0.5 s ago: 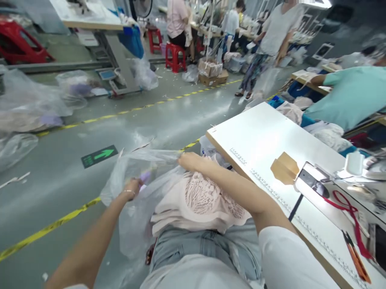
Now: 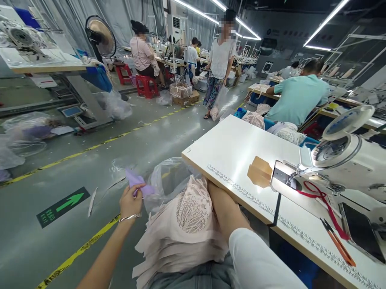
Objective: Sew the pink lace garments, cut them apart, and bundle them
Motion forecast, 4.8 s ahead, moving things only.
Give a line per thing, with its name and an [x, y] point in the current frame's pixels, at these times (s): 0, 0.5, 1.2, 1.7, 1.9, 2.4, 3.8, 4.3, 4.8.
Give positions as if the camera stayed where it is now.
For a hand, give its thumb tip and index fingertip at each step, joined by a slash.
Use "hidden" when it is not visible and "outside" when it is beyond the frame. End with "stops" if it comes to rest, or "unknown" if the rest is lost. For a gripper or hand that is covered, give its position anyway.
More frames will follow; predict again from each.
purple paper ticket: [139, 183] [115, 171] [259, 187] [264, 193] [259, 188] [264, 178] [263, 185] stops
black smartphone: [362, 231] [362, 231] [362, 231] [362, 231] [362, 231] [362, 231] [301, 221] [245, 219] [242, 217]
left hand: [139, 189]/[144, 185] [133, 175]/[129, 174] [257, 213]/[266, 206] [258, 179]/[247, 175] [246, 170]/[238, 168] [259, 205]/[260, 198] [282, 224]/[282, 219] [236, 209]/[249, 212] [232, 207]/[248, 213]

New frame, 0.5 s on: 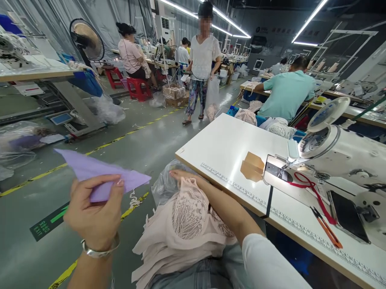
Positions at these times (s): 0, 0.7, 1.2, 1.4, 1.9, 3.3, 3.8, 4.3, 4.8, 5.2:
purple paper ticket: [103, 175] [251, 181] [256, 187] [251, 182] [256, 172] [258, 178] stops
black smartphone: [348, 215] [348, 215] [348, 215] [348, 215] [348, 215] [290, 210] [239, 213] [236, 211] stops
left hand: [122, 178]/[118, 177] [250, 205]/[257, 199] [249, 173]/[240, 171] [238, 166]/[231, 165] [252, 198]/[254, 192] [271, 214]/[273, 209] [229, 204]/[243, 205] [227, 202]/[242, 207] [226, 204]/[236, 204] [225, 204]/[235, 205]

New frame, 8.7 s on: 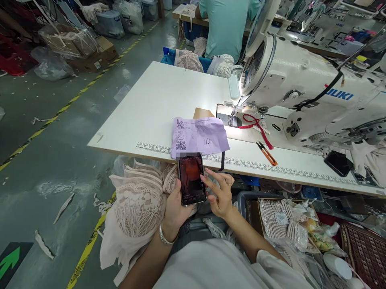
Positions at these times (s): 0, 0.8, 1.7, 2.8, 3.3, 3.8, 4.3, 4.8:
purple paper ticket: [199, 136] [199, 136] [199, 136] [199, 144] stops
left hand: [181, 177]/[190, 171] [181, 177]/[190, 172] [181, 177]/[191, 172] [183, 172]/[199, 171] [183, 173]/[195, 171] [182, 175]/[194, 171] [182, 175]/[192, 170] [182, 176]/[191, 169]
right hand: [211, 198]/[201, 175] [211, 196]/[203, 173] [210, 196]/[201, 173] [213, 175]/[210, 162] [198, 193]/[207, 170] [201, 193]/[198, 176] [199, 193]/[195, 173] [191, 187]/[192, 165]

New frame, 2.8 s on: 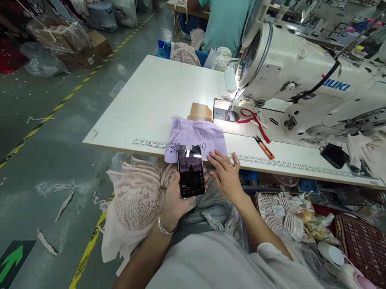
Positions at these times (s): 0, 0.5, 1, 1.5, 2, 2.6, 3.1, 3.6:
black smartphone: [191, 171] [191, 171] [191, 171] [191, 171] [191, 171] [176, 173] [165, 176] [152, 178]
left hand: [180, 167]/[196, 166] [181, 168]/[193, 166] [180, 170]/[192, 165] [180, 170]/[190, 165] [179, 171]/[189, 164] [160, 171]/[177, 163] [145, 173]/[162, 162] [129, 179]/[150, 165]
right hand: [210, 169]/[207, 157] [196, 187]/[204, 165] [199, 187]/[196, 170] [197, 187]/[192, 167] [188, 181]/[190, 160] [197, 168]/[192, 153] [185, 169]/[181, 158] [174, 166]/[168, 150]

